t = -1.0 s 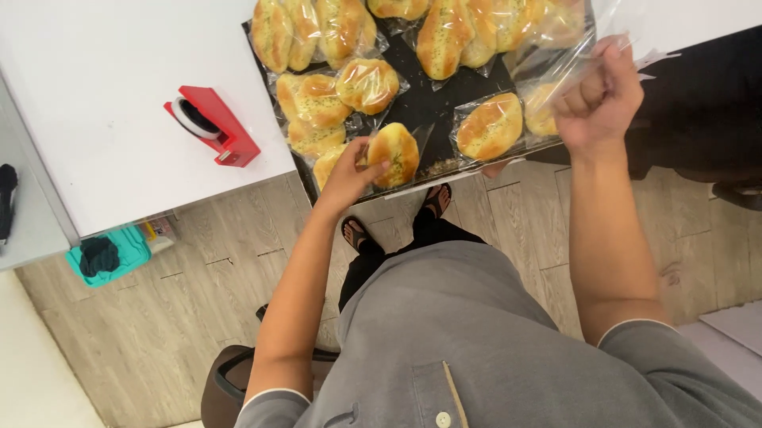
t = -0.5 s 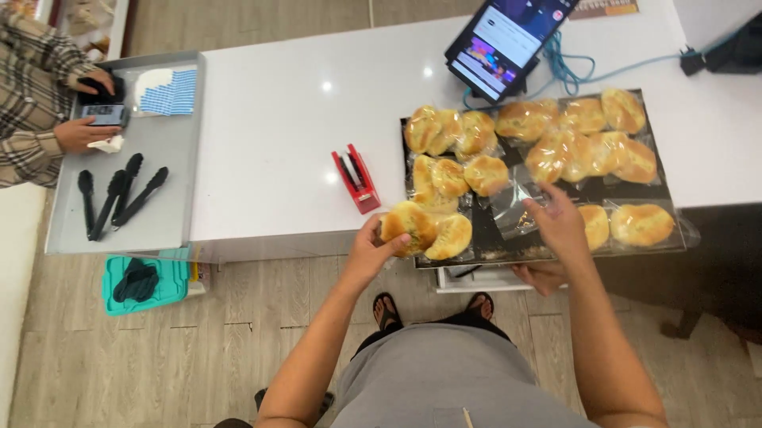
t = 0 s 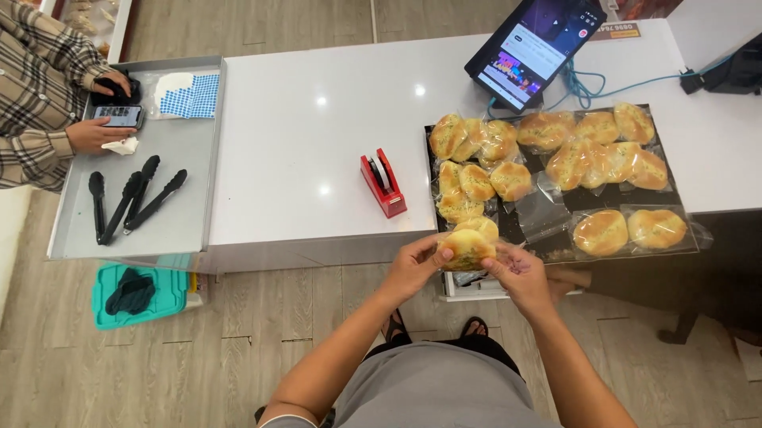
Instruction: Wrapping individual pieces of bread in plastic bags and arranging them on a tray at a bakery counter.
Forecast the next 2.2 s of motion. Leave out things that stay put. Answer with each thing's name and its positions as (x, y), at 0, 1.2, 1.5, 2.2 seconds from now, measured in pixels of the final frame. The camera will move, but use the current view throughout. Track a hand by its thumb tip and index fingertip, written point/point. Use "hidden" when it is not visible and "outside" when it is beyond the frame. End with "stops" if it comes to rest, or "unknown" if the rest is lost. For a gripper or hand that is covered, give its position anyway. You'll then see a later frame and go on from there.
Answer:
herb-topped bread bun: (466, 250) (561, 336) (516, 363) outside
single clear plastic bag: (488, 253) (580, 336) (524, 364) outside
left hand: (452, 249)/(455, 235) (536, 327)/(547, 307) (499, 377)/(500, 354) (379, 424)/(376, 415)
right hand: (479, 257)/(482, 241) (616, 343)/(571, 299) (533, 357)/(525, 338) (430, 416)/(437, 408)

